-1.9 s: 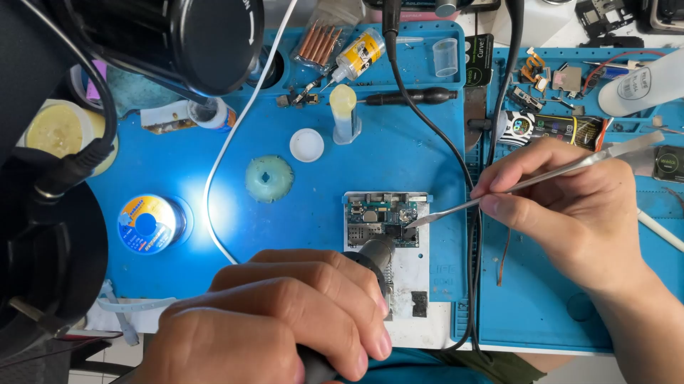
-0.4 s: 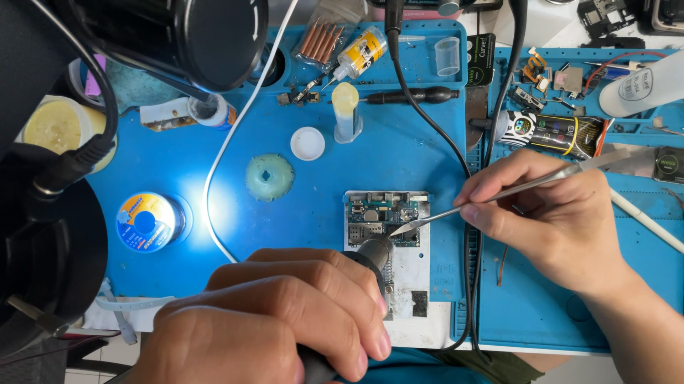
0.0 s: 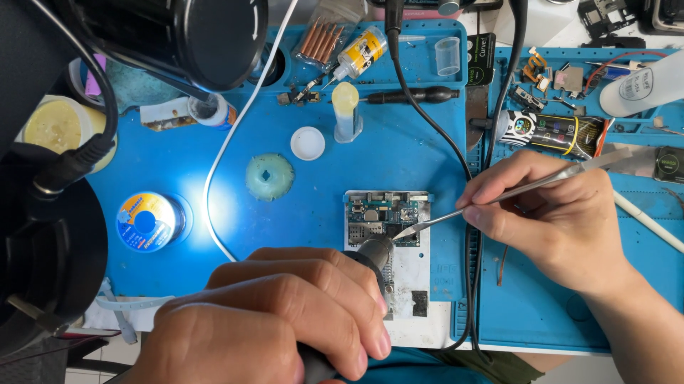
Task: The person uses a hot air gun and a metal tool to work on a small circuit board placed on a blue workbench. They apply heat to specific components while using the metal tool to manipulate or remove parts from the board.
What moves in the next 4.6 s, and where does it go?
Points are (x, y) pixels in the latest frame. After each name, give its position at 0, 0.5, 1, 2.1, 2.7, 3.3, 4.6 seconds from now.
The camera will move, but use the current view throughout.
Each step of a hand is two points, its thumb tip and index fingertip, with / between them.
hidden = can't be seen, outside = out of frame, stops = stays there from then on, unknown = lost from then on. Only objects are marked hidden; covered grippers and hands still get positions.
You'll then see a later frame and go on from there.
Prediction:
left hand: (345, 351)/(361, 371) (326, 333)/(358, 370) (340, 362)/(363, 368) (348, 338)/(365, 373) (347, 334)/(363, 371) (346, 347)/(360, 373) (345, 341)/(361, 366)

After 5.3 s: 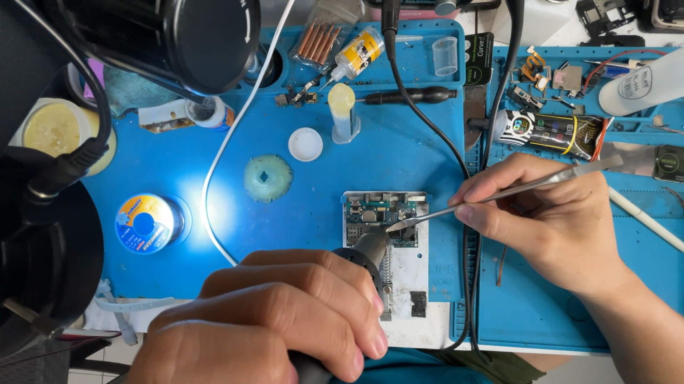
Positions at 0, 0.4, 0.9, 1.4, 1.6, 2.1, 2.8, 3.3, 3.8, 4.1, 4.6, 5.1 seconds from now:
left hand: (337, 353)/(357, 371) (328, 371)/(353, 362) (328, 331)/(357, 369) (331, 338)/(352, 371) (324, 334)/(354, 368) (312, 348)/(346, 379) (327, 331)/(353, 369) (323, 330)/(354, 371) (319, 336)/(350, 373) (321, 363)/(345, 362) (319, 349)/(343, 366) (319, 355)/(345, 363)

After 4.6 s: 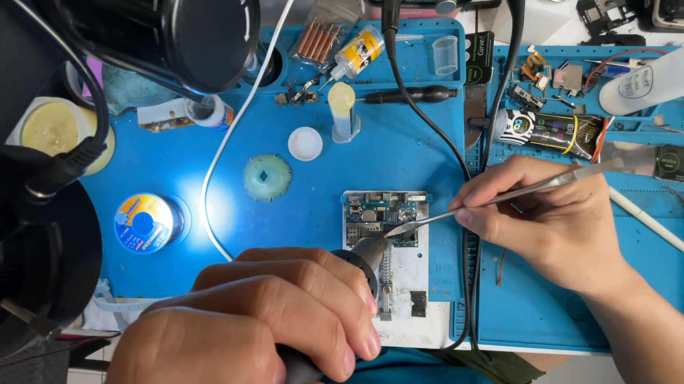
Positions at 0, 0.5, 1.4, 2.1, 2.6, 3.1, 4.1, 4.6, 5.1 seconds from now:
left hand: (320, 351)/(344, 368) (320, 358)/(346, 365) (344, 365)/(357, 371) (338, 359)/(355, 369) (347, 368)/(350, 367) (342, 363)/(351, 363) (328, 363)/(346, 359) (336, 354)/(355, 369) (338, 353)/(352, 371)

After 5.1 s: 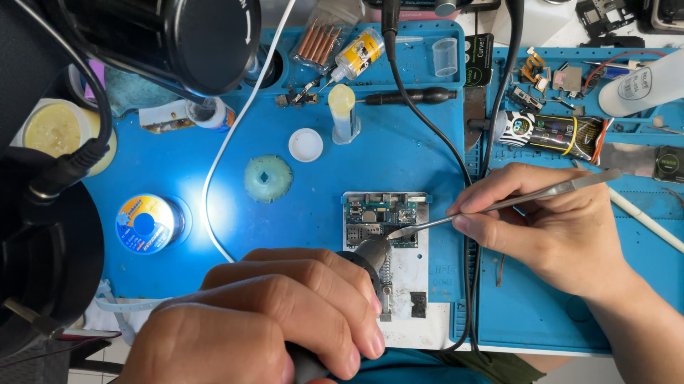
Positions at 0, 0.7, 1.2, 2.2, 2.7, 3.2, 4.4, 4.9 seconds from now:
slim metal blade tool: (504, 204) (518, 191) (530, 180) (525, 180) (524, 180) (524, 179) (528, 181) (526, 184)
left hand: (338, 352)/(352, 371) (328, 339)/(355, 370) (335, 347)/(353, 370) (330, 347)/(357, 370) (332, 351)/(355, 370) (318, 327)/(357, 368) (323, 349)/(348, 372) (331, 354)/(354, 369)
right hand: (457, 220)/(467, 217) (473, 210)/(485, 202) (481, 197)/(494, 192) (478, 197)/(486, 193) (476, 199)/(489, 193) (478, 198)/(488, 190) (482, 197)/(494, 192) (480, 205)/(491, 196)

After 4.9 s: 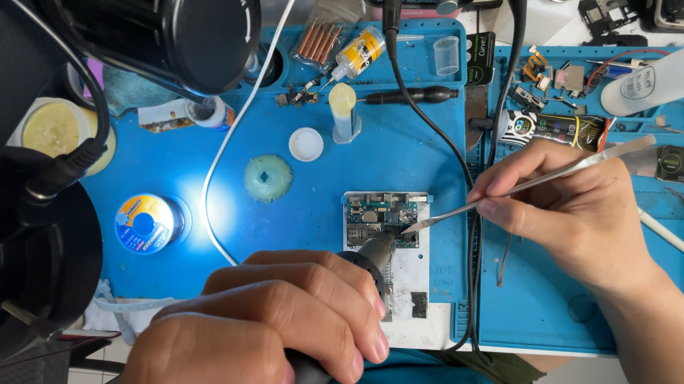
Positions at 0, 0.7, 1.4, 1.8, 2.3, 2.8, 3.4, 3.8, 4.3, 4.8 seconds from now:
slim metal blade tool: (528, 185) (521, 189) (518, 189) (518, 188) (516, 189) (506, 192) (505, 195) (508, 193) (510, 190) (514, 188)
left hand: (332, 358)/(355, 373) (334, 353)/(361, 372) (335, 346)/(361, 372) (339, 357)/(353, 375) (347, 375)/(353, 361) (338, 373)/(349, 356) (336, 364)/(350, 367) (348, 374)/(346, 375) (342, 379)/(348, 366) (343, 373)/outside
right hand: (481, 205)/(492, 196) (476, 211)/(489, 201) (472, 209)/(484, 202) (471, 208)/(484, 201) (471, 209)/(482, 204) (463, 210)/(469, 205) (461, 212)/(468, 207) (464, 213)/(473, 206) (466, 205)/(475, 205) (469, 206)/(479, 206)

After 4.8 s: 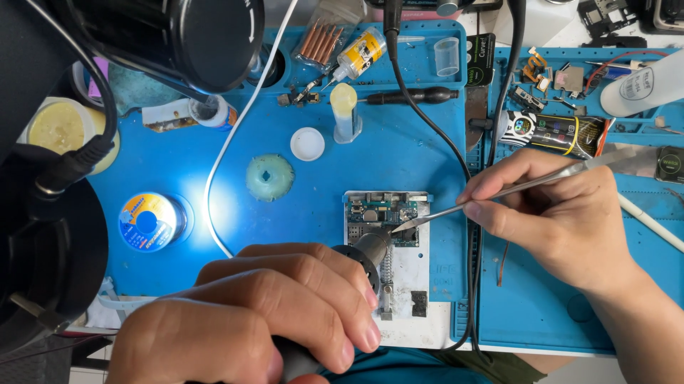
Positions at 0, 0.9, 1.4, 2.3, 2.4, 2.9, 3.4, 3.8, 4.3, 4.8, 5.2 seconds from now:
black hot air gun with metal nozzle: (359, 256) (358, 254) (357, 254) (365, 257) (364, 257) (373, 258) (375, 259) (376, 259) (375, 259) (373, 258) (368, 259)
left hand: (343, 366)/outside (331, 367)/(347, 359) (330, 372)/(345, 356) (341, 358)/(348, 355) (339, 358)/(348, 356) (354, 365)/(360, 371) (363, 360)/(367, 367) (366, 367)/(368, 365) (363, 363)/(367, 366) (362, 364)/(358, 370) (357, 363)/(358, 366)

